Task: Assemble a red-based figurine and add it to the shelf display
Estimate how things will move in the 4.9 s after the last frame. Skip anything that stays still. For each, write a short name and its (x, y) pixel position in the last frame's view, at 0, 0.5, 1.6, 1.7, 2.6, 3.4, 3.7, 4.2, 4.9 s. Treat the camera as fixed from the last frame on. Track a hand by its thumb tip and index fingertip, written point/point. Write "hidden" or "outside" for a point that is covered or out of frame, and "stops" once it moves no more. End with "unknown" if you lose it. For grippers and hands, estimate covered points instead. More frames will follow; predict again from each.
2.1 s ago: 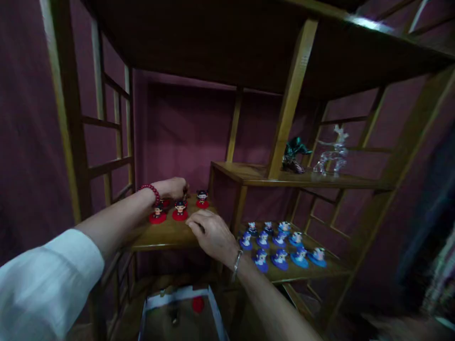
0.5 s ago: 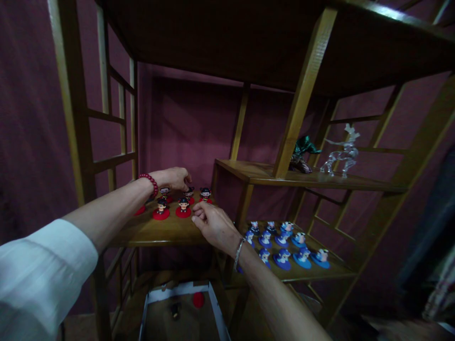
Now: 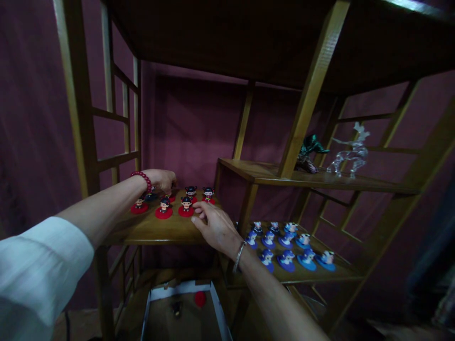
left hand: (167, 195)/(177, 191) (170, 194)/(179, 192) (153, 192)/(161, 192) unknown
right hand: (194, 219)/(192, 209) (194, 218)/(191, 210) (194, 217)/(190, 213) (193, 217)/(190, 215) (194, 217)/(190, 215) (194, 217)/(191, 213) (195, 208)/(188, 201) (159, 206)/(160, 197) (160, 204)/(159, 201)

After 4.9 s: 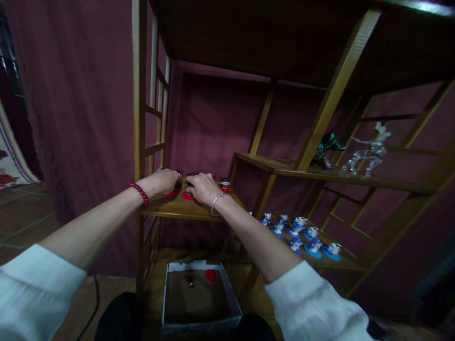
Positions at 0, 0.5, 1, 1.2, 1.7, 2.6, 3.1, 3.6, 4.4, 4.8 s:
left hand: (170, 186)/(175, 187) (173, 187)/(177, 187) (174, 188)/(177, 186) (173, 183)/(179, 182) (201, 210)/(205, 212) (208, 224)/(210, 212) (207, 225)/(210, 212) (204, 222)/(208, 211) (203, 221)/(209, 212) (208, 266)/(219, 268)
right hand: (188, 189)/(186, 186) (190, 189)/(188, 187) (190, 189)/(187, 182) (195, 182)/(191, 175) (210, 190)/(209, 180) (208, 193)/(204, 184) (211, 193)/(207, 184) (212, 194)/(207, 184) (222, 190)/(218, 177) (231, 240)/(218, 229)

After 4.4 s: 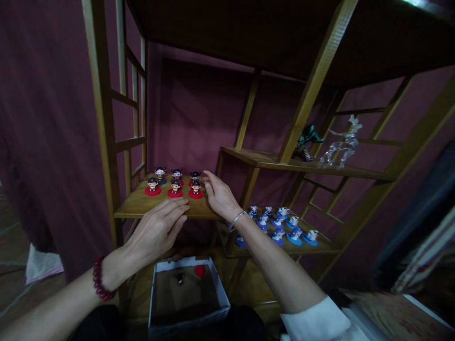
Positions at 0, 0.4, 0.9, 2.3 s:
left hand: (184, 219)/(191, 209) (192, 266)/(203, 267) (177, 308)/(177, 313) (171, 308)/(171, 309)
right hand: (207, 185)/(202, 172) (214, 238)/(201, 227) (191, 310)/(189, 311) (190, 328)/(188, 332)

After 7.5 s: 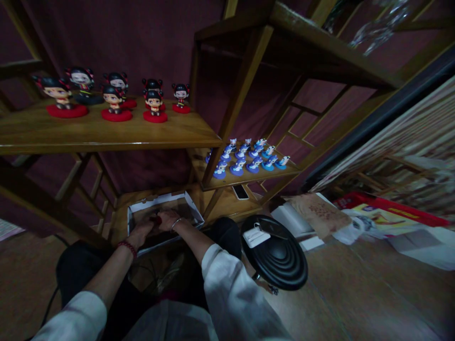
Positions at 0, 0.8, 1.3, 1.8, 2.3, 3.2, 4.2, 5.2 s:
round red base: hidden (154, 225) (152, 224) (151, 223) (155, 221) (157, 219) (154, 222) (151, 207)
small black-haired doll figure: (156, 221) (158, 214) (155, 216) (167, 212) (166, 214) (167, 213) (163, 210) (162, 205)
right hand: (156, 232)/(156, 222) (160, 215)/(157, 213) (156, 216)/(154, 214) (162, 207)/(162, 206) (164, 211)/(163, 207) (164, 211)/(165, 206) (160, 211)/(157, 207) (158, 208)/(157, 201)

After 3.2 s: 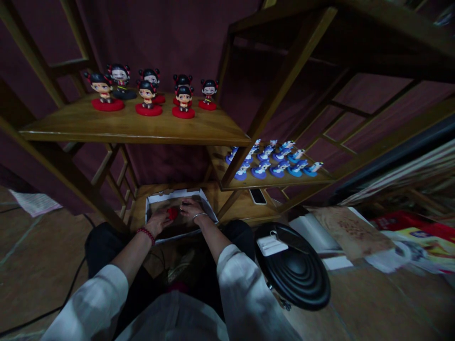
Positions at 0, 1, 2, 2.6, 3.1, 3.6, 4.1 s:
round red base: (172, 213) (169, 215) (169, 200) (169, 191) (169, 188) (171, 186) (172, 185)
small black-haired doll figure: (182, 208) (178, 205) (179, 200) (180, 192) (180, 190) (181, 190) (183, 188)
left hand: (170, 205)/(171, 206) (171, 209)/(172, 206) (169, 201)/(166, 196) (169, 194)/(168, 185) (167, 191)/(167, 182) (169, 188)/(167, 183) (170, 187)/(169, 181)
right hand: (179, 206)/(181, 201) (175, 205)/(173, 201) (175, 202)/(174, 196) (176, 191)/(176, 189) (176, 192)/(177, 186) (178, 192)/(179, 185) (181, 190)/(181, 183)

